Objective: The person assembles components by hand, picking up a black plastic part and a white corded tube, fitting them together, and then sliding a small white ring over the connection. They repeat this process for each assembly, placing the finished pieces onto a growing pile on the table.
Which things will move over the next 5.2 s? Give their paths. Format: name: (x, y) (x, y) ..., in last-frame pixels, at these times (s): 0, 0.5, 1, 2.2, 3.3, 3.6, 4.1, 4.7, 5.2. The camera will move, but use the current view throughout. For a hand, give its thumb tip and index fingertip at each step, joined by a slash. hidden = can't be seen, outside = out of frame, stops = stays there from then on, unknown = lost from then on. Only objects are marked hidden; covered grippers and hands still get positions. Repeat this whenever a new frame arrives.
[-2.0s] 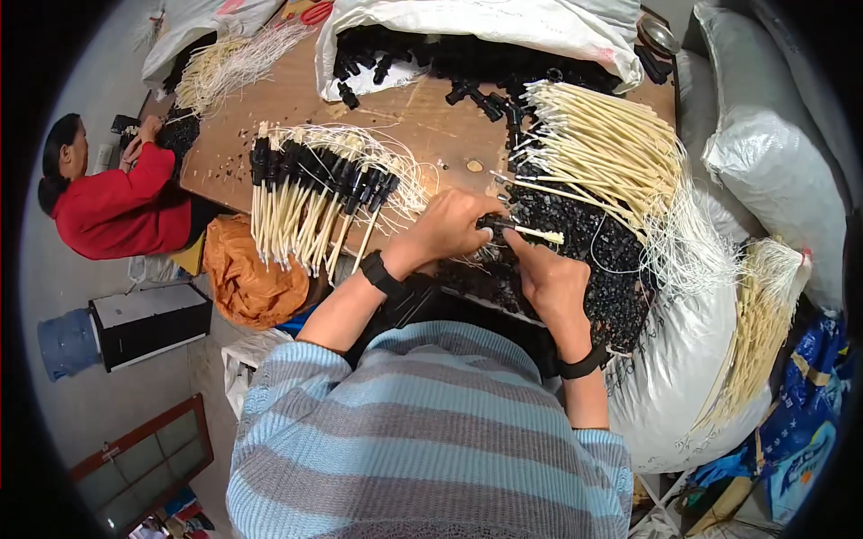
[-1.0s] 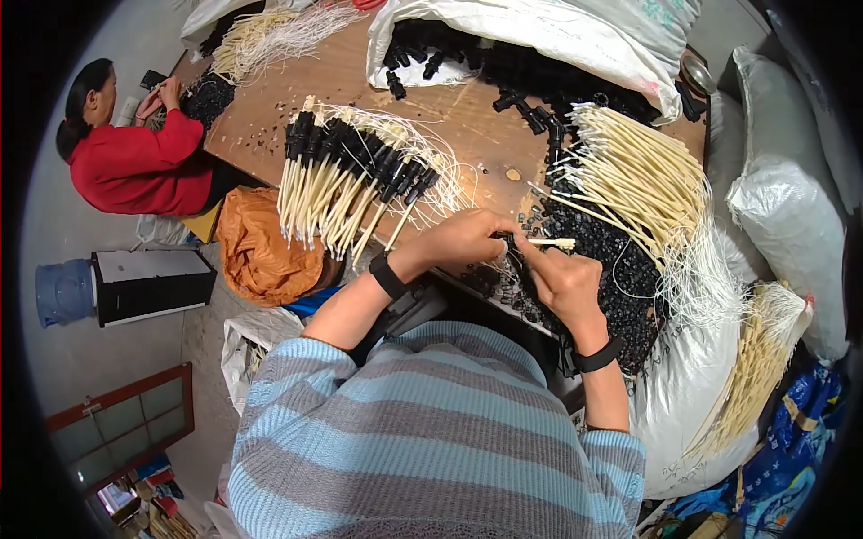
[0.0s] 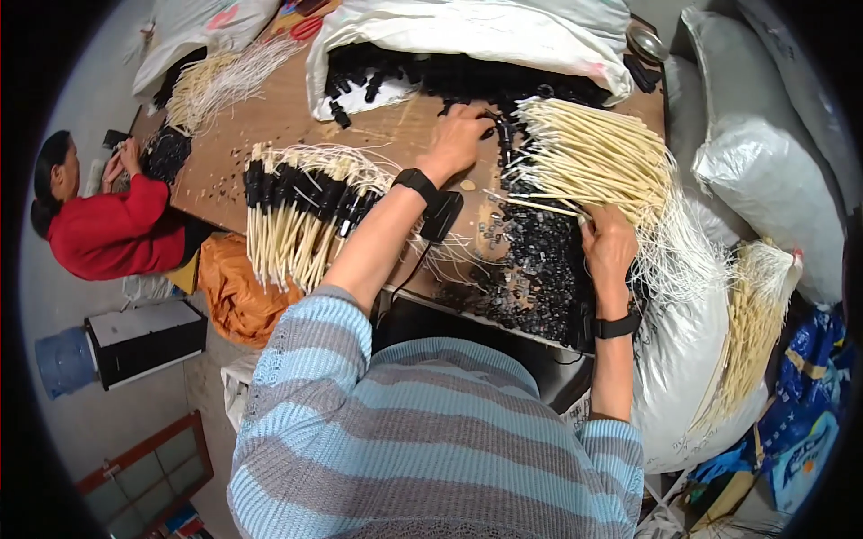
black plastic fitting: (485, 129) (472, 179) (470, 195) (511, 224) (492, 256) (496, 249) (516, 262) (504, 239) (507, 247)
corded cream tube: (542, 206) (548, 194) (518, 229) (503, 229) (476, 254) (467, 249) (490, 258) (476, 239) (478, 249)
left hand: (476, 133)/(494, 121) (467, 186)/(479, 175) (454, 203)/(483, 185) (501, 238)/(504, 218) (481, 265)/(506, 241) (488, 248)/(497, 240) (493, 197)/(513, 185) (511, 241)/(517, 224) (494, 258)/(514, 238)
right hand: (587, 219)/(589, 210) (573, 223)/(575, 219) (550, 263)/(542, 245) (529, 264)/(536, 258) (507, 265)/(503, 249) (510, 257)/(509, 246) (532, 259)/(528, 254) (520, 246)/(513, 245) (535, 250)/(529, 235)

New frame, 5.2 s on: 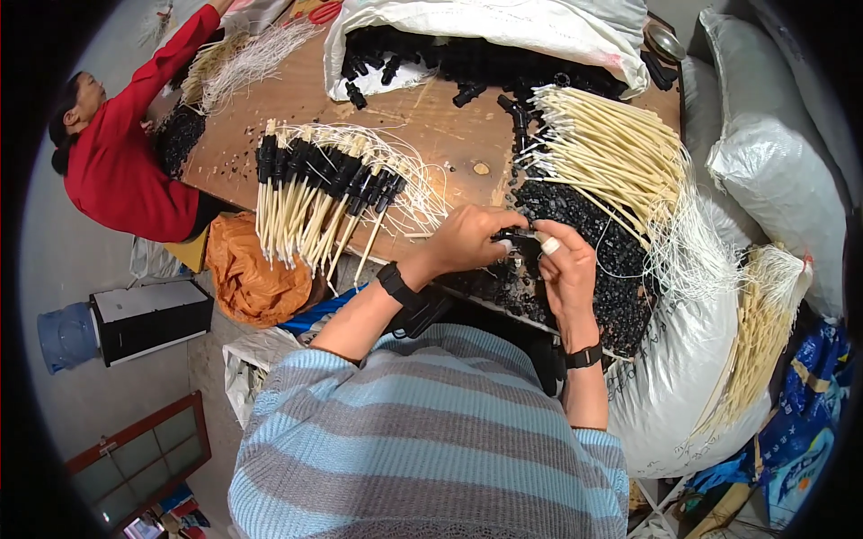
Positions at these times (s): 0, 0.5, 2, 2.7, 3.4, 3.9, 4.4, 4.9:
black plastic fitting: (512, 233) (490, 228) hidden hidden hidden hidden hidden hidden
corded cream tube: (483, 234) (446, 230) hidden hidden hidden hidden hidden hidden
black plastic fitting: hidden hidden (473, 168) (479, 199) (496, 224) (499, 232) (522, 248) (518, 242)
corded cream tube: hidden hidden (535, 191) (473, 202) (467, 221) (483, 233) (499, 244) (498, 233)
left hand: (498, 244)/(519, 224) (465, 235)/(476, 218) (466, 180)/(486, 160) (483, 207)/(494, 197) (473, 227)/(500, 211) (488, 227)/(497, 223) (501, 178)/(509, 168) (537, 249)/(553, 248)
right hand: (541, 236)/(534, 221) (491, 235)/(496, 223) (567, 233)/(569, 215) (529, 249)/(531, 238) (518, 234)/(516, 224) (510, 239)/(509, 229) (537, 246)/(535, 244) (540, 241)/(529, 231)

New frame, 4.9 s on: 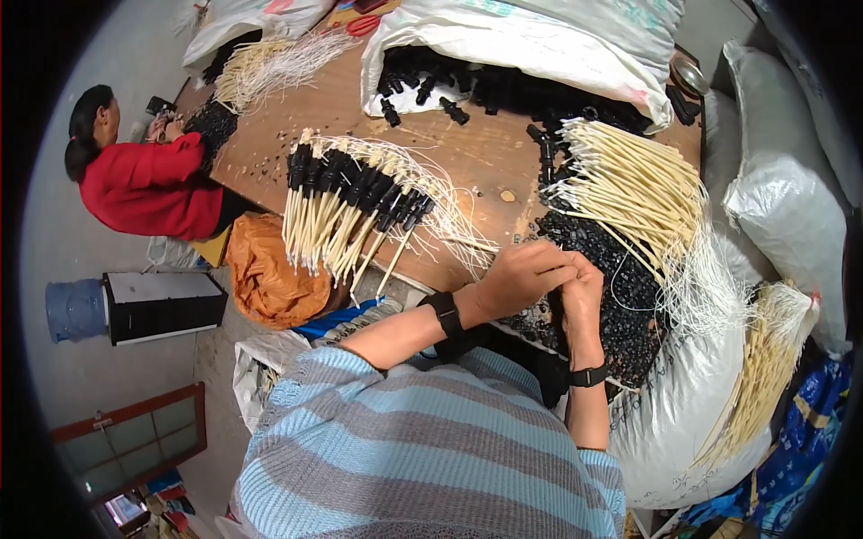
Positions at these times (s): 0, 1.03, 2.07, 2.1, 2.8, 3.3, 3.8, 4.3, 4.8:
black plastic fitting: (537, 268) (531, 255) (419, 195) (390, 180) hidden hidden hidden hidden hidden
corded cream tube: (519, 257) (515, 248) (405, 202) (379, 190) hidden hidden hidden hidden hidden
black plastic fitting: hidden hidden hidden hidden (553, 175) (503, 188) (512, 237) (485, 208) (524, 227)
corded cream tube: hidden hidden hidden hidden (592, 217) (551, 206) (550, 254) (489, 209) (513, 233)
left hand: (555, 276)/(570, 276) (522, 250)/(529, 246) (420, 214)/(426, 196) (391, 198)/(392, 178) (529, 164)/(540, 159) (492, 200)/(515, 181) (510, 230)/(525, 233) (488, 216)/(486, 218) (524, 236)/(530, 233)
right hand: (559, 268)/(549, 258) (541, 265)/(544, 254) (514, 239)/(519, 223) (520, 232)/(524, 216) (622, 235)/(624, 230) (588, 250)/(586, 235) (573, 267)/(583, 234) (630, 259)/(616, 243) (528, 269)/(536, 254)

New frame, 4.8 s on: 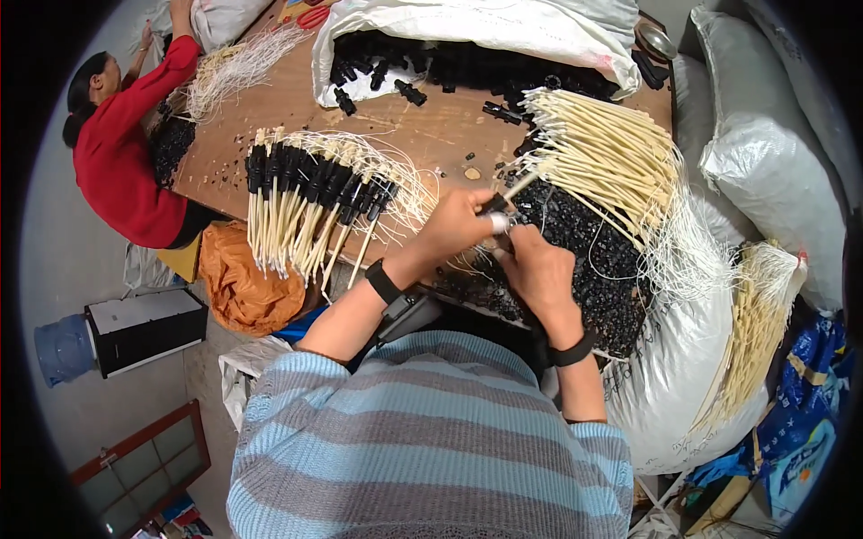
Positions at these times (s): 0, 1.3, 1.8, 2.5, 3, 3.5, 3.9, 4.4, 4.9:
black plastic fitting: (494, 205) (501, 242) (518, 239) (508, 231) (507, 235) (510, 240) (325, 170) hidden hidden
corded cream tube: (483, 213) (482, 240) (495, 236) (495, 226) (485, 238) (480, 243) hidden hidden hidden
left hand: (494, 215)/(500, 211) (487, 235)/(493, 234) (492, 188)/(502, 178) (494, 225)/(507, 219) (493, 238)/(516, 218) (487, 250)/(502, 236) (326, 178)/(324, 160) (369, 202)/(356, 160) (383, 239)/(389, 206)
right hand: (502, 248)/(509, 232) (502, 245)/(499, 234) (536, 234)/(533, 232) (512, 239)/(515, 229) (524, 245)/(519, 234) (505, 246)/(515, 235) (530, 197)/(534, 184) (518, 167)/(519, 165) (394, 106)/(382, 85)

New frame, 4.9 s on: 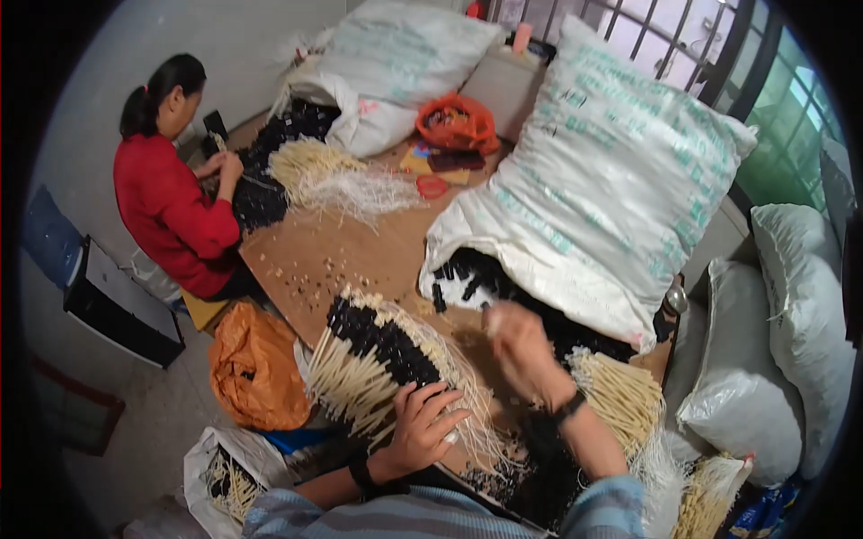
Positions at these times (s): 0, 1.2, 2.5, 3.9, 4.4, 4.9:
black plastic fitting: hidden (535, 396) (498, 397) (527, 442) (531, 455) (533, 451)
corded cream tube: hidden (581, 425) (485, 400) hidden (515, 448) (515, 444)
left hand: (447, 433)/(465, 415) (527, 403)/(542, 390) (504, 409)/(506, 402) (516, 437)/(533, 434) (522, 399)/(535, 393) (517, 399)/(531, 390)
right hand: (490, 335)/(487, 311) (601, 445)/(603, 441) (617, 469)/(613, 469) (536, 447)/(536, 441) (544, 453)/(543, 449) (546, 449)/(542, 449)

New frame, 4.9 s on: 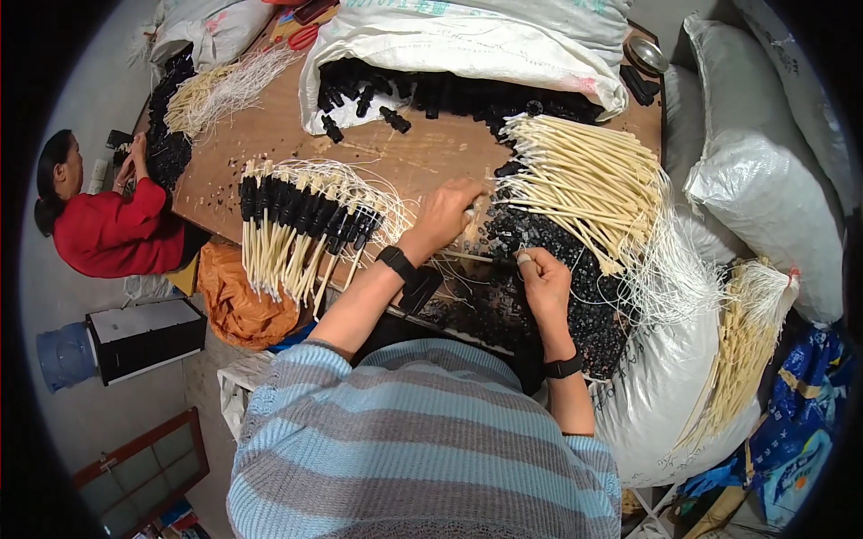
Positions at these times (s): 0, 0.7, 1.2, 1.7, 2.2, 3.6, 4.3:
black plastic fitting: (506, 263) (497, 244) (483, 232) (491, 252) (374, 217) hidden hidden
corded cream tube: (480, 259) (478, 243) (464, 233) (464, 250) (362, 227) hidden hidden
black plastic fitting: hidden hidden hidden hidden hidden (465, 197) (519, 242)
corded cream tube: hidden hidden hidden hidden hidden (521, 223) (499, 242)
left hand: (466, 203)/(479, 186) (498, 246)/(507, 233) (483, 233)/(483, 226) (487, 262)/(498, 241) (366, 225)/(368, 208) (454, 208)/(471, 188) (497, 266)/(523, 254)
right hand: (520, 257)/(517, 257) (509, 249)/(505, 248) (501, 255)/(504, 249) (508, 267)/(506, 247) (516, 236)/(512, 227) (547, 254)/(544, 239) (527, 259)/(529, 236)

